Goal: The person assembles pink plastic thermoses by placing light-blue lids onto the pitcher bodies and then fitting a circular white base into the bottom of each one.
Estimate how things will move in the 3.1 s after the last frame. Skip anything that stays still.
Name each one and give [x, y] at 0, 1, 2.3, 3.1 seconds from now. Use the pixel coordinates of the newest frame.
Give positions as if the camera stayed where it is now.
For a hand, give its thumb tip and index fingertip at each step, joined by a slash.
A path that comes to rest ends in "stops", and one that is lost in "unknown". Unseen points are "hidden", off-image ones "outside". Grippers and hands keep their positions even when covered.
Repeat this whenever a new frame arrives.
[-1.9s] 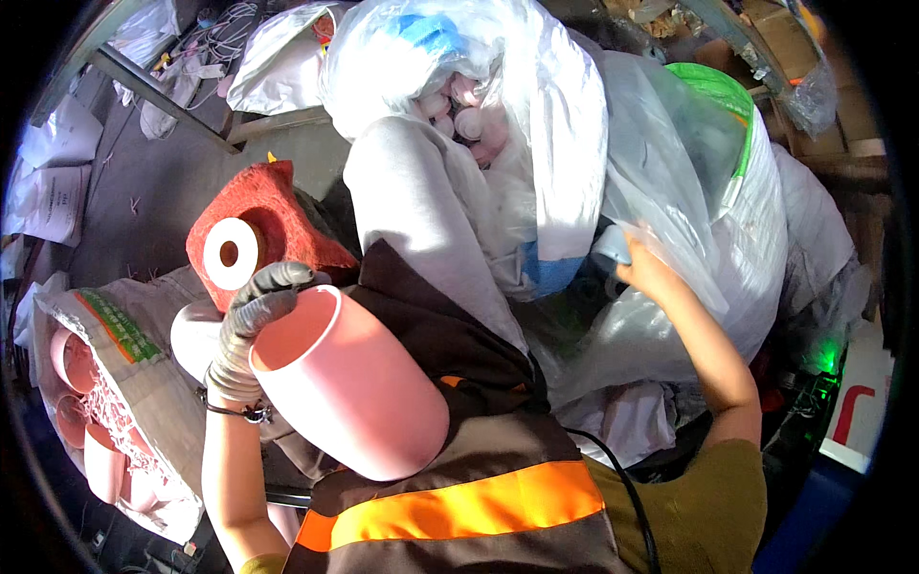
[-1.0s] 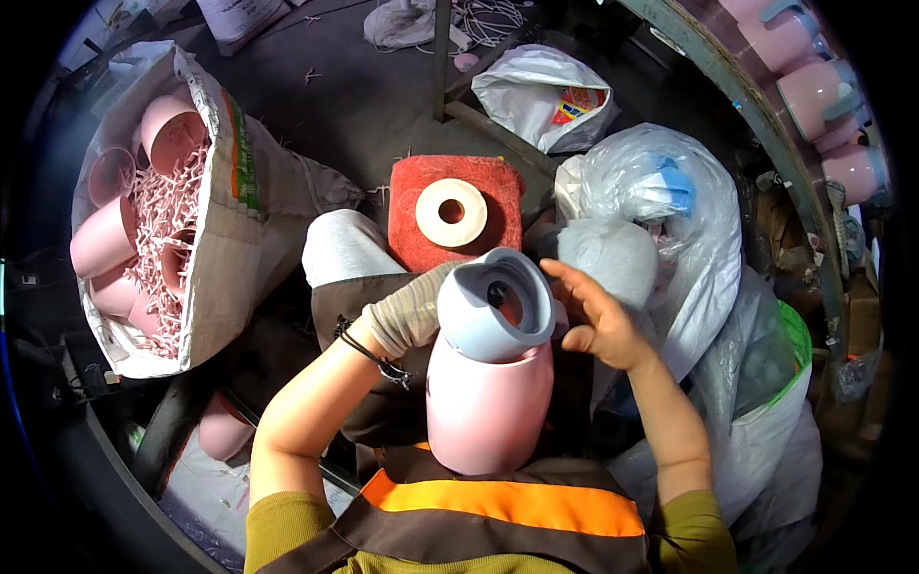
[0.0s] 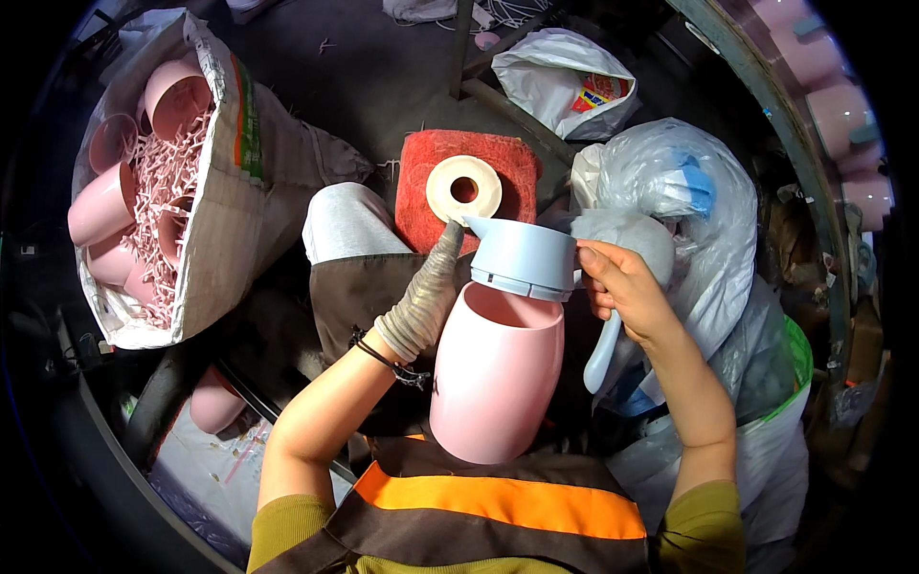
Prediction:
pink thermos body: [495, 373] [494, 385] [502, 390] [465, 208]
light-blue lid with handle: [524, 258] [508, 281] [541, 302] [513, 147]
white circular spool-shaped piece: [464, 189] [464, 189] [480, 184] [426, 58]
left hand: [455, 221]/[512, 246] [501, 298]/[518, 267] [507, 210]/[487, 148] [482, 107]/[437, 8]
right hand: [582, 247]/[561, 249] [557, 274]/[543, 255] [571, 370]/[544, 257] [532, 204]/[530, 77]

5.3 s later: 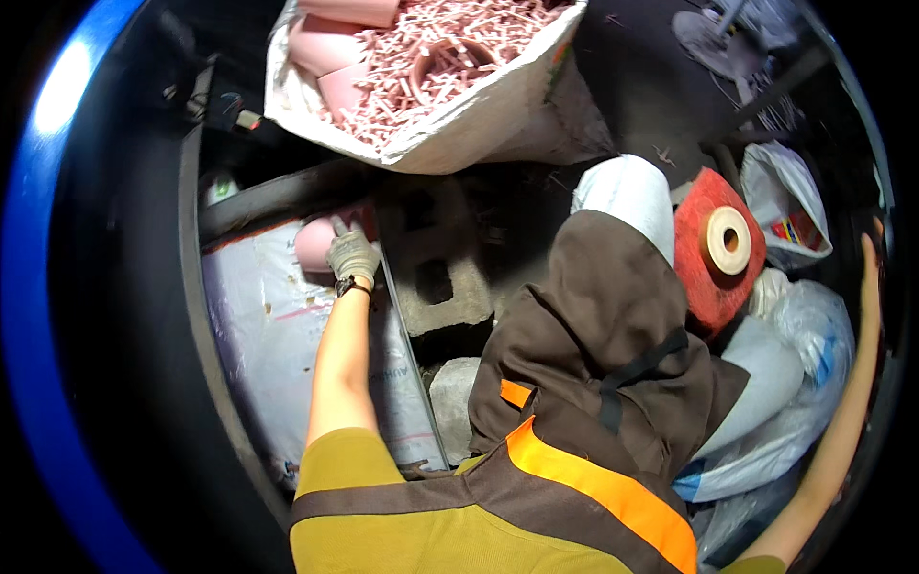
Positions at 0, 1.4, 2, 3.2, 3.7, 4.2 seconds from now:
pink thermos body: [323, 244] [672, 286] [572, 259] [699, 417] [743, 454] [695, 396]
light-blue lid with handle: hidden hidden hidden [653, 519] [776, 420] [769, 340]
pink plastic sprue scrap: hidden [646, 168] [875, 234] hidden hidden hidden
left hand: [362, 249]/[345, 224] [618, 149]/[609, 182] [565, 164]/[543, 175] [722, 337]/[721, 327] [766, 418]/[764, 406] [704, 335]/[710, 337]
right hand: [861, 235]/[871, 214] [709, 297]/[714, 270] [829, 269]/[863, 210] [643, 523]/[655, 522] [828, 380]/[799, 367] [790, 378]/[794, 352]

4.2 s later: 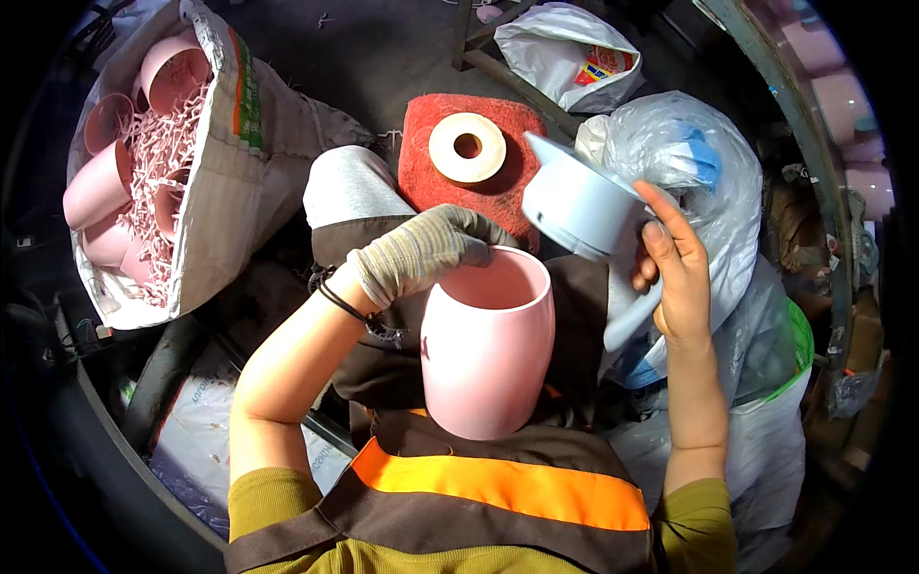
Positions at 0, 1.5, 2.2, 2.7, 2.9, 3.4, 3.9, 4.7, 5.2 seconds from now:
white circular spool-shaped piece: [467, 148] [467, 148] [467, 148] [460, 129] [353, 71] [520, 1] [521, 11] [514, 2] [413, 69]
pink thermos body: [487, 343] [488, 371] [497, 369] [534, 308] [495, 150] [481, 154] [491, 150] [484, 145] [484, 150]
light-blue lid with handle: [582, 205] [497, 263] [535, 273] [624, 223] [582, 94] [517, 108] [520, 93] [528, 87] [536, 95]
left hand: [488, 260]/[506, 253] [469, 283]/[478, 250] [469, 200]/[485, 199] [475, 156]/[454, 94] [395, 94]/[348, 43] [531, 66]/outside [553, 61]/outside [563, 46]/outside [443, 81]/[400, 51]
right hand: [642, 226]/[633, 191] [551, 259]/[541, 223] [572, 341]/[532, 247] [639, 301]/[634, 189] [588, 178]/[600, 67] [537, 152]/[529, 52] [581, 122]/[598, 99] [585, 119]/[599, 100] [577, 143]/[599, 108]

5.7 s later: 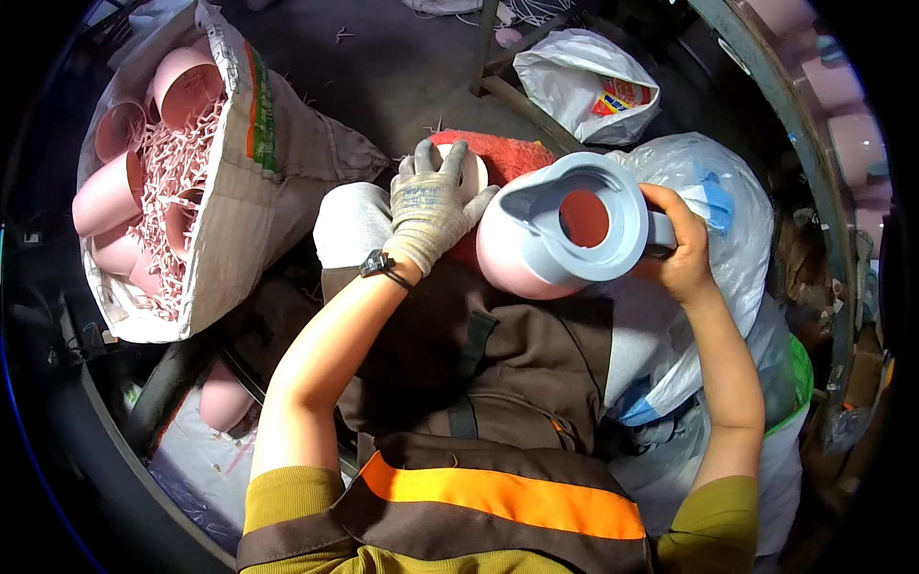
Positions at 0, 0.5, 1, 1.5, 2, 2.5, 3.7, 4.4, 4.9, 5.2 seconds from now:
white circular spool-shaped piece: [459, 172] [454, 185] [454, 185] [454, 185] [454, 185] [454, 185] [454, 185] [468, 172] [529, 70] [440, 44]
pink thermos body: [523, 258] [533, 396] [534, 351] [536, 353] [532, 382] [531, 389] [530, 411] [560, 281] [480, 248] [477, 232]
light-blue lid with handle: [577, 215] [548, 303] [580, 215] [556, 240] [544, 283] [556, 288] [577, 313] [668, 213] [534, 207] [538, 172]
left hand: [489, 193]/[457, 144] [505, 262]/[541, 255] [483, 214]/[534, 231] [480, 212]/[537, 223] [532, 310]/[544, 265] [545, 320]/[556, 275] [571, 363]/[580, 304] [484, 204]/[475, 142] [574, 129]/outside [498, 94]/outside
right hand: [610, 264]/[630, 186] [612, 307]/[611, 290] [656, 218]/[626, 241] [615, 225]/[605, 244] [599, 272]/[596, 273] [605, 285]/[604, 277] [599, 383]/[566, 257] [661, 303]/[682, 140] [544, 243]/[536, 115] [552, 248]/[551, 103]

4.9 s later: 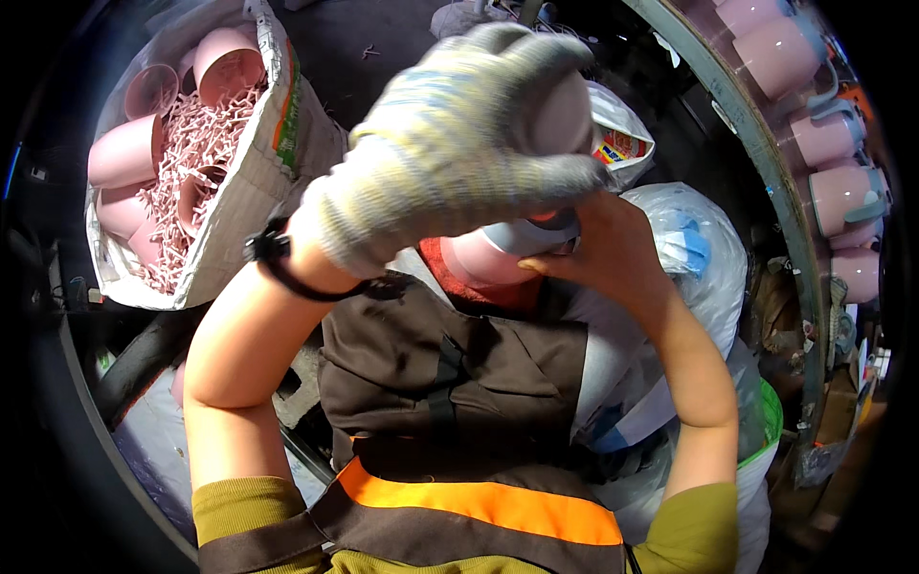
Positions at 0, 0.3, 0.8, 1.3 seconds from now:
white circular spool-shaped piece: [557, 115] [488, 83] [434, 120] [494, 180]
pink thermos body: [485, 260] [485, 244] [474, 240] [525, 341]
light-blue lid with handle: [536, 230] [543, 199] [542, 209] [637, 286]
left hand: [581, 164]/[578, 47] [525, 130]/[484, 38] [467, 121]/[435, 93] [529, 226]/[528, 176]
right hand: [540, 263]/[548, 153] [547, 266]/[562, 144] [542, 270]/[556, 148] [626, 368]/[651, 227]

